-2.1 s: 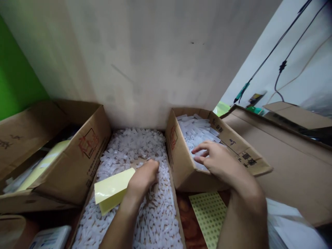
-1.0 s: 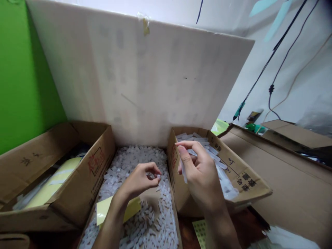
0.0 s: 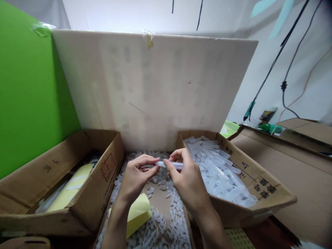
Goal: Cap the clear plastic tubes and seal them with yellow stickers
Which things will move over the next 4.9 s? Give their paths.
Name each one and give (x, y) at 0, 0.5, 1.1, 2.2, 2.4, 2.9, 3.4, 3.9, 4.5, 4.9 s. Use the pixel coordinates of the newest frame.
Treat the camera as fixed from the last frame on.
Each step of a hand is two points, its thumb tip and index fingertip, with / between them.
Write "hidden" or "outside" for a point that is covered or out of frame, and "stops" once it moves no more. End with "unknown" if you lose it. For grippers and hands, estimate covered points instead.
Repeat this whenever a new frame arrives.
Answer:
clear plastic tube: (171, 165) (170, 170) (173, 169) hidden hidden (168, 161) (169, 162) (169, 166) outside outside
small white tube cap: hidden hidden hidden hidden hidden (149, 156) (156, 161) (150, 166) outside hidden
left hand: (161, 166)/(161, 161) (158, 171)/(160, 170) (161, 171)/(161, 169) (150, 186)/(153, 188) (150, 181)/(152, 180) (150, 155)/(152, 157) (156, 159)/(154, 164) (153, 161)/(153, 175) outside outside
right hand: (165, 158)/(170, 160) (161, 165)/(165, 172) (163, 163)/(168, 171) (159, 193)/(153, 193) (161, 191)/(156, 192) (162, 160)/(162, 159) (163, 162)/(164, 159) (166, 165)/(169, 165) outside outside

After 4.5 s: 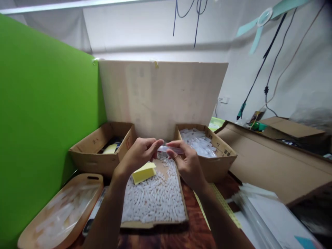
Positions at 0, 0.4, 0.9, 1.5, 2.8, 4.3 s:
folded yellow sticker sheet: (144, 173) (144, 173) (146, 172) (160, 177) (170, 197) (171, 195)
clear plastic tube: (170, 149) (168, 173) (189, 181) (193, 182) (183, 203) (180, 209)
left hand: (163, 142)/(157, 156) (166, 173)/(163, 180) (142, 169)/(143, 166) (157, 179)/(156, 172) (171, 194)/(173, 195) (167, 197)/(169, 200)
right hand: (168, 151)/(167, 147) (169, 174)/(168, 176) (182, 180)/(182, 182) (184, 182)/(182, 175) (176, 195)/(174, 198) (179, 199)/(170, 198)

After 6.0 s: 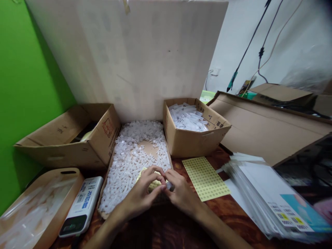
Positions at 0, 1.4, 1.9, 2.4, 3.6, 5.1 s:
folded yellow sticker sheet: (154, 181) (156, 185) (159, 188) stops
clear plastic tube: (169, 185) (171, 195) hidden hidden hidden hidden
clear plastic tube: hidden hidden hidden hidden (169, 173) (178, 175)
left hand: (163, 185)/(165, 188) (150, 166)/(151, 168) (147, 165)/(145, 162) (142, 170)/(142, 166) (155, 173)/(161, 171) (131, 163)/(134, 162)
right hand: (159, 185)/(160, 186) (168, 184)/(166, 189) outside (181, 121)/(183, 119) (167, 174)/(166, 173) (170, 174)/(171, 176)

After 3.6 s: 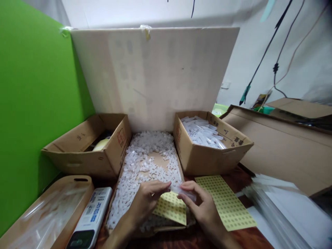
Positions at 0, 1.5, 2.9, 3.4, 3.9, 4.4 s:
clear plastic tube: (183, 192) (192, 195) (182, 194) (180, 202) (183, 199) (190, 191)
small white tube cap: hidden (140, 177) (169, 193) (169, 195) (170, 197) (178, 189)
left hand: (167, 190)/(174, 189) (140, 176)/(143, 175) (171, 193)/(170, 201) (169, 204)/(176, 201) (173, 197)/(170, 209) (166, 222)/(172, 196)
right hand: (180, 193)/(178, 192) (183, 193)/(185, 196) (179, 193)/(180, 193) (179, 194)/(180, 206) (178, 198)/(177, 198) (182, 193)/(181, 190)

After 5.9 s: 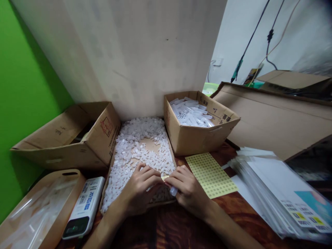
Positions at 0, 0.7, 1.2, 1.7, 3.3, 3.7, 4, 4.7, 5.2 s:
folded yellow sticker sheet: (163, 179) (158, 181) (159, 191) stops
clear plastic tube: (174, 190) (174, 185) (170, 185) (170, 185) hidden hidden hidden hidden hidden
left hand: (161, 182)/(163, 184) (160, 184)/(162, 186) (165, 185)/(167, 188) (163, 186)/(166, 187) (140, 163)/(139, 156) (135, 167)/(141, 167) (136, 166)/(142, 166) (157, 174)/(161, 173) (158, 173)/(163, 173)
right hand: (169, 181)/(164, 184) (164, 186)/(164, 185) (163, 190)/(162, 189) (162, 190)/(162, 190) (103, 128)/(96, 126) (188, 128)/(193, 130) (191, 127)/(193, 127) (163, 174)/(163, 171) (164, 176)/(165, 174)

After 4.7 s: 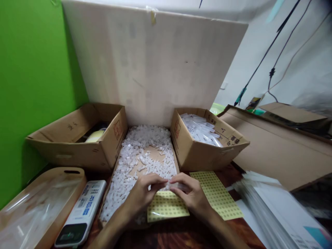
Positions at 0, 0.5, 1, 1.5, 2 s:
clear plastic tube: (177, 187) (179, 189) (181, 193) (176, 190) (182, 191)
left hand: (165, 186)/(169, 186) (165, 185)/(170, 186) (170, 187)/(176, 189) (167, 184)/(163, 186) (143, 170)/(145, 167)
right hand: (171, 187)/(170, 184) (171, 189)/(172, 188) (174, 189)/(178, 195) (172, 192)/(164, 186) (174, 191)/(168, 187)

